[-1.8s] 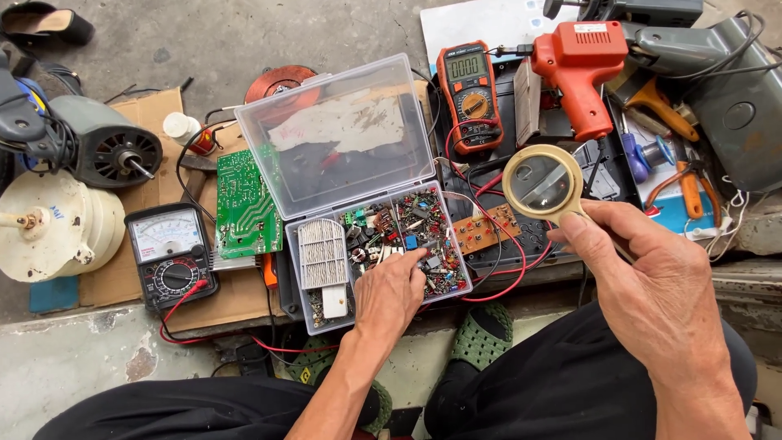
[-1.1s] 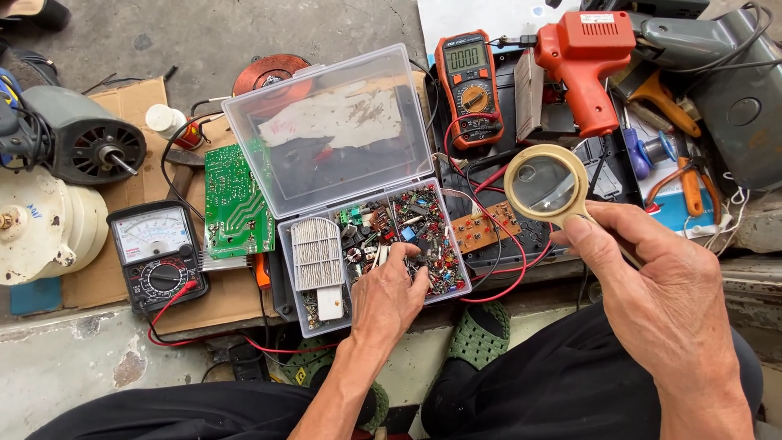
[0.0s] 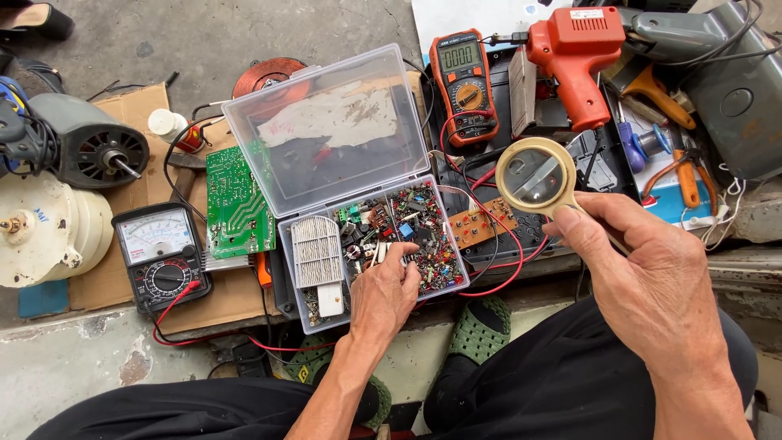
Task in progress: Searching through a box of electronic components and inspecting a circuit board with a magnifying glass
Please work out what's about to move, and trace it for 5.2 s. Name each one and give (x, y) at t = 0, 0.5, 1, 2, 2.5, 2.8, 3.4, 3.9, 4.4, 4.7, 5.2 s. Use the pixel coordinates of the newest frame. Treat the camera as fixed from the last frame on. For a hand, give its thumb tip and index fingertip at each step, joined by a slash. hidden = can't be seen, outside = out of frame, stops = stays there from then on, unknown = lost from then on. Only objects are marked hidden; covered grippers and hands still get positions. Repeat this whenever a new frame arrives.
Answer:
cream-rimmed magnifying glass: (540, 181) (540, 183) (538, 184) (538, 184) (541, 185) (544, 184) (545, 188) (550, 192) (544, 195) (535, 199) (516, 237)
left hand: (406, 266)/(413, 250) (431, 286)/(427, 264) (426, 281)/(407, 246) (419, 253)/(416, 245) (414, 250)/(415, 258) (412, 241)/(415, 241) (425, 252)/(419, 253) (422, 255)/(423, 260) (416, 252)/(412, 253) (411, 262)/(413, 262) (435, 269)/(436, 260)
right hand: (561, 216)/(550, 214) (563, 219)/(552, 216) (561, 219)/(551, 218) (559, 222)/(553, 212) (565, 221)/(556, 213) (566, 221)/(558, 212) (568, 224)/(561, 215) (573, 227)/(561, 220) (566, 229)/(553, 224) (556, 231)/(547, 228) (534, 268)/(527, 266)

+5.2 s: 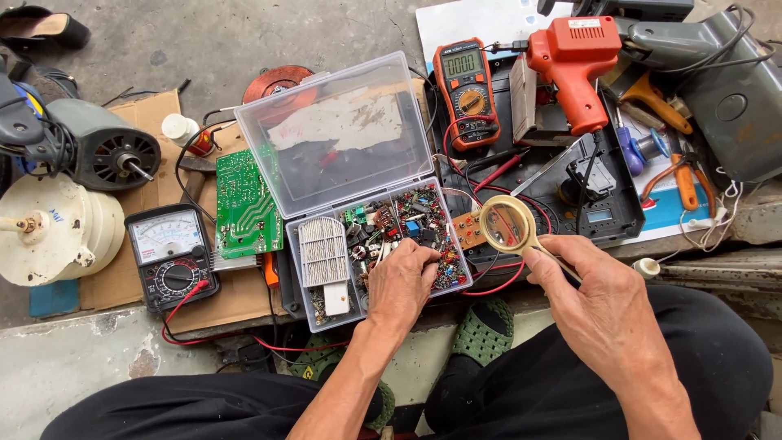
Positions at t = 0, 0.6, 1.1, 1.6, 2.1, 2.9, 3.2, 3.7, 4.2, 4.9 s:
cream-rimmed magnifying glass: (512, 230) (512, 229) (491, 240) (471, 243) (470, 244) (455, 233) (470, 239) (467, 241) (467, 243) (430, 260)
tiny electronic component with wire leads: hidden hidden hidden hidden hidden (433, 250) (431, 232) (424, 230) (427, 230) (425, 241)
left hand: (435, 266)/(436, 257) (434, 257)/(429, 259) (428, 250)/(424, 253) (423, 246)/(428, 249) (428, 242)/(428, 248) (422, 249)/(420, 248) (422, 242)/(429, 231) (416, 240)/(422, 231) (420, 246)/(425, 231) (419, 242)/(423, 222)
right hand: (529, 258)/(523, 258) (528, 259)/(522, 256) (506, 265)/(498, 266) (481, 264)/(473, 272) (480, 265)/(468, 271) (461, 254)/(444, 250) (475, 261)/(456, 260) (474, 261)/(455, 264) (474, 264)/(457, 266) (443, 283)/(425, 276)

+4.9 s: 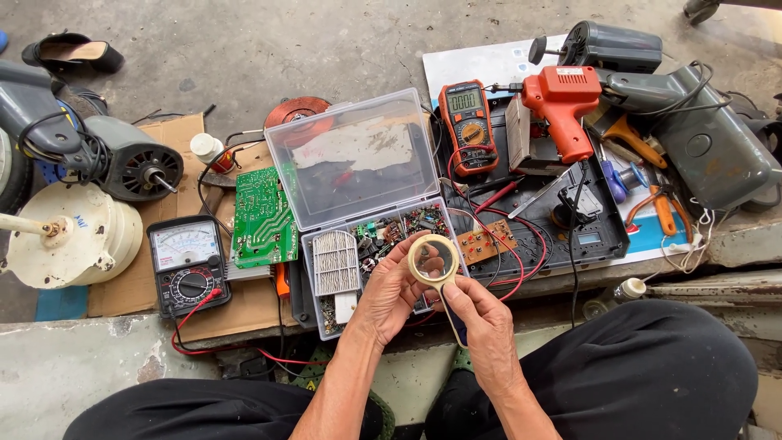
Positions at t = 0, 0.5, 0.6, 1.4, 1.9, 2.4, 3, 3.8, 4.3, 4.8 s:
cream-rimmed magnifying glass: (435, 266) (430, 266) (431, 265) (430, 267) (430, 267) (430, 267) (430, 266) (486, 249) stops
left hand: (424, 252)/(427, 235) (420, 251)/(426, 235) (424, 252)/(426, 235) (424, 257)/(427, 237) (425, 257)/(427, 237) (424, 257)/(428, 237) (423, 253)/(428, 236) (418, 266)/(425, 255) (442, 312)/(424, 279) (460, 325)/(442, 285)
right hand: (447, 287)/(430, 282) (442, 289)/(426, 290) (443, 289)/(427, 291) (442, 289)/(424, 286) (441, 289)/(423, 286) (440, 289)/(423, 286) (441, 289)/(424, 288) (493, 270)/(476, 267) stops

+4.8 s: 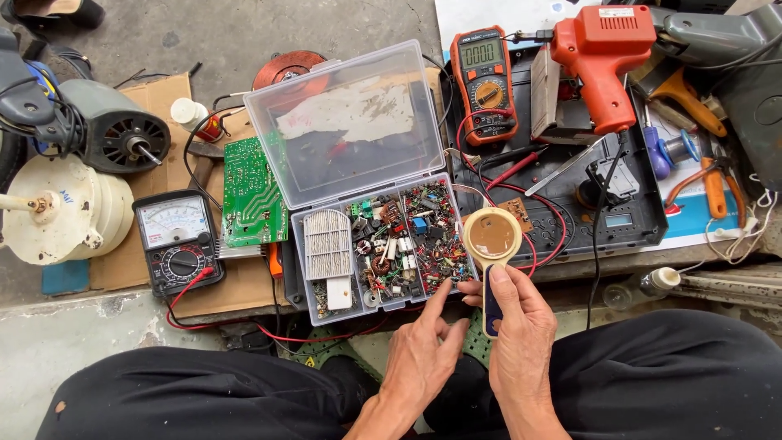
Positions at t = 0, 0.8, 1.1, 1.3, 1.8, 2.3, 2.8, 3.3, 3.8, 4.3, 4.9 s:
left hand: (463, 323)/(446, 276) (464, 321)/(423, 273) (474, 320)/(434, 269) (475, 316)/(433, 267) (486, 334)/(442, 276) (480, 318)/(427, 282) (480, 308)/(425, 285) (480, 309)/(422, 286) (478, 319)/(426, 275) (483, 323)/(431, 276) (475, 317)/(425, 275)

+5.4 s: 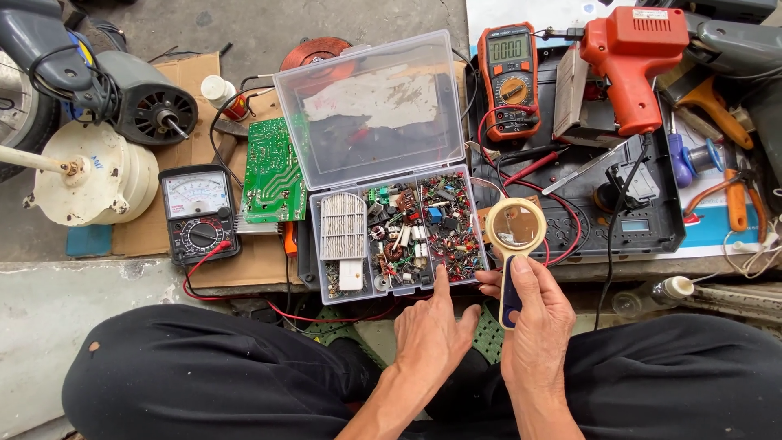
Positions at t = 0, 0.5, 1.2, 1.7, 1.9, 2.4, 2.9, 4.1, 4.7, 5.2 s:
cream-rimmed magnifying glass: (516, 235) (516, 234) (514, 236) (511, 235) (510, 236) (511, 236) (510, 235) (502, 231) (501, 226) (514, 230)
left hand: (475, 305)/(435, 264) (465, 292)/(432, 252) (460, 295)/(434, 253) (467, 297)/(438, 249) (462, 293)/(438, 255) (465, 285)/(428, 224) (462, 291)/(435, 243) (446, 259)/(431, 229) (435, 235)/(427, 222) (416, 223)/(420, 234)
right hand: (518, 259)/(499, 258) (518, 260)/(499, 257) (516, 259)/(497, 256) (514, 259)/(496, 258) (513, 258)/(495, 256) (514, 258)/(496, 256) (514, 258)/(494, 255) (507, 253)/(488, 253) (506, 247)/(488, 248) (518, 253)/(498, 252)

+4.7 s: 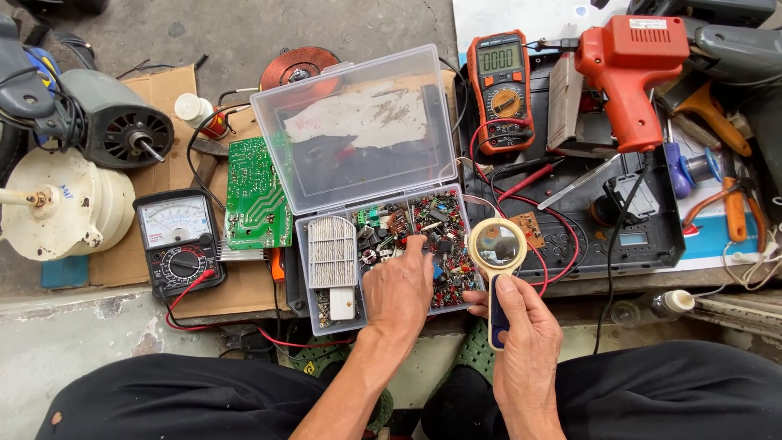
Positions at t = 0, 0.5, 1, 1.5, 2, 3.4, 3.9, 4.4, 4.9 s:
cream-rimmed magnifying glass: (497, 254) (511, 259) (512, 268) (503, 265) (487, 268) (449, 281) (441, 284) stops
tiny black electronic component: hidden hidden hidden (430, 234) (425, 244) (441, 258) (434, 261) stops
left hand: (428, 257)/(419, 244) (408, 242)/(412, 253) (423, 240)/(416, 248) (429, 238)/(423, 237) (420, 249)/(425, 245) (447, 271)/(442, 251) (451, 278)/(444, 256) (448, 275)/(442, 255) (442, 269)/(443, 257)
right hand: (502, 277)/(484, 276) (516, 285)/(494, 281) (517, 295)/(497, 286) (507, 291)/(490, 284) (494, 295)/(475, 287) (459, 309)/(444, 292) (450, 316)/(439, 294) stops

